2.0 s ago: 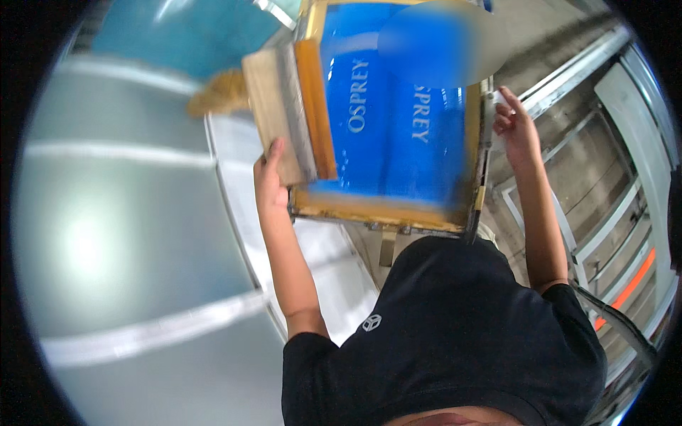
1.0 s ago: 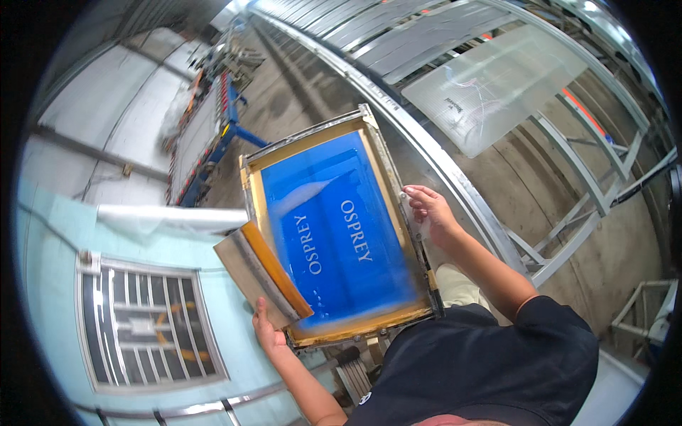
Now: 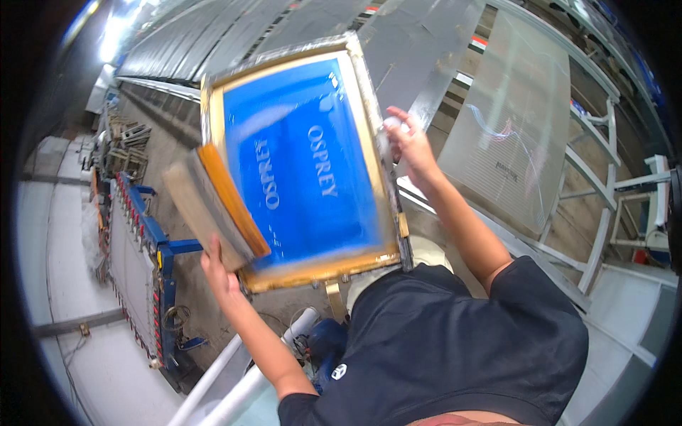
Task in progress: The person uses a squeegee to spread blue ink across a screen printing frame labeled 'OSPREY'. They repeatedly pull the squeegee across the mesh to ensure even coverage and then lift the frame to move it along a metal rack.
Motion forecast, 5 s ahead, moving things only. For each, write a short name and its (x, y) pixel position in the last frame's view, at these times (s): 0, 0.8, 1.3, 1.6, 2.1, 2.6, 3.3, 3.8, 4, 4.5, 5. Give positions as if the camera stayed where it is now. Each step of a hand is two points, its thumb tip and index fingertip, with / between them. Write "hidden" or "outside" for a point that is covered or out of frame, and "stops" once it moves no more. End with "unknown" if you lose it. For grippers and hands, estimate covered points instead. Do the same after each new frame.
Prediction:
blue OSPREY printing screen frame: (300, 165) (385, 95) (346, 72) (339, 76) (340, 73) (339, 70) (334, 69) (329, 65) stops
wooden squeegee with orange blade: (215, 208) (339, 90) (319, 81) (304, 70) (299, 71) (304, 70) (329, 77) (332, 83) (337, 87) (309, 81) (292, 79)
left hand: (214, 238)/(215, 234) (325, 95)/(333, 103) (302, 87)/(309, 94) (295, 78)/(297, 81) (290, 90)/(288, 82) (287, 92)/(289, 84) (309, 64)/(321, 62) (336, 59)/(345, 64) (344, 64)/(351, 70) (313, 61)/(321, 64) (264, 89)/(273, 80)
right hand: (390, 125)/(389, 113) (471, 110)/(475, 106) (427, 88)/(432, 87) (415, 85)/(421, 82) (401, 72)/(407, 72) (403, 63)/(405, 65) (396, 63)/(397, 63) (390, 59)/(392, 60) (388, 58)/(390, 60) (389, 59)/(391, 61) (389, 54)/(392, 56)

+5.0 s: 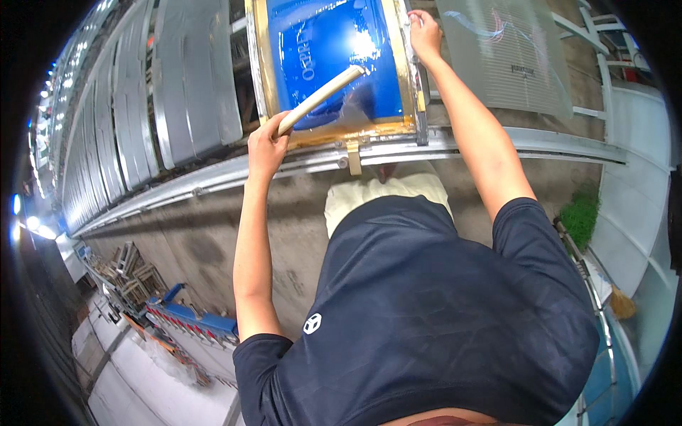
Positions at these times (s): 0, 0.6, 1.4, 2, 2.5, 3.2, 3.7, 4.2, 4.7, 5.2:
blue OSPREY printing screen frame: (336, 48) (326, 49) (319, 45) (319, 45) (319, 45) (319, 45) (322, 53) (275, 65) (181, 107) (195, 103)
wooden squeegee with orange blade: (320, 98) (330, 83) (331, 100) (325, 5) (330, 103) (326, 42) (339, 114) (284, 126) (188, 160) (196, 161)
left hand: (289, 132)/(290, 113) (294, 110)/(305, 88) (289, 115)/(305, 97) (288, 20)/(293, 11) (288, 117)/(301, 99) (288, 55)/(296, 45) (300, 138)/(307, 115) (258, 154)/(259, 131) (174, 179)/(172, 163) (180, 179)/(180, 163)
right hand: (411, 14)/(410, 13) (415, 24)/(412, 23) (381, 96)/(367, 82) (366, 4)/outside (382, 95)/(366, 81) (370, 39)/(361, 29) (412, 30)/(420, 23) (358, 4)/(360, 2) (214, 74)/(218, 70) (221, 72)/(226, 67)

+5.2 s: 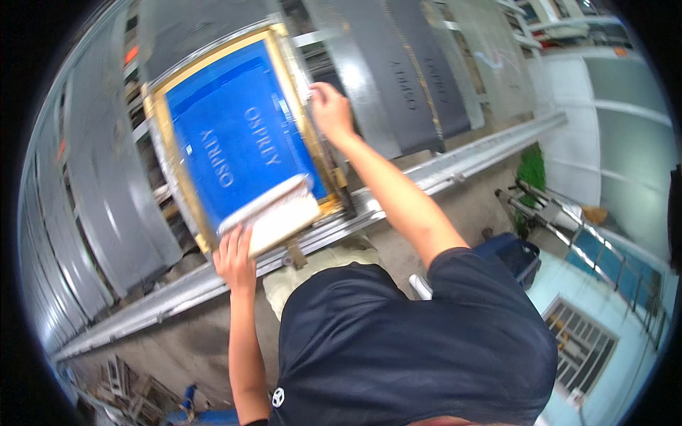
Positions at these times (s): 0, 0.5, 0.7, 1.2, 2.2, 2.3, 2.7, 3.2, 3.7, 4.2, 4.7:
blue OSPREY printing screen frame: (241, 136) (245, 140) (245, 140) (245, 140) (245, 140) (245, 140) (235, 147) (133, 220) (134, 227) (127, 231) (127, 231)
wooden squeegee with orange blade: (272, 216) (218, 87) (232, 123) (253, 185) (276, 214) (278, 212) (271, 221) (167, 272) (173, 292) (125, 209) (142, 248)
left hand: (243, 249)/(247, 224) (189, 113)/(194, 97) (199, 147)/(209, 128) (218, 205)/(227, 185) (246, 233)/(253, 216) (248, 235)/(253, 216) (249, 248)/(247, 227) (159, 292)/(153, 276) (162, 308)/(160, 295) (111, 229)/(113, 217) (131, 261)/(132, 251)
right hand: (315, 91)/(314, 87) (251, 83)/(248, 73) (269, 110)/(261, 106) (292, 164)/(281, 158) (312, 202)/(301, 186) (316, 150)/(317, 131) (303, 73)/(304, 69) (167, 174)/(168, 169) (165, 182)/(168, 174) (130, 204)/(125, 184) (163, 236)/(152, 230)

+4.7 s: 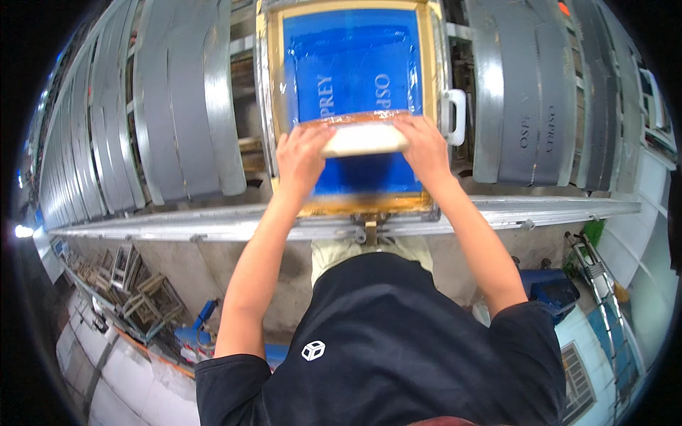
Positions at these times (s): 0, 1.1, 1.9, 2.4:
blue OSPREY printing screen frame: (354, 101) (354, 101) (330, 105) (182, 130)
wooden squeegee with orange blade: (358, 135) (365, 135) (347, 188) (207, 196)
left hand: (315, 144)/(332, 131) (318, 141)/(333, 132) (305, 206)/(315, 184) (183, 211)/(185, 196)
right hand: (407, 138)/(398, 123) (410, 142)/(403, 129) (437, 56)/(439, 55) (240, 98)/(248, 96)

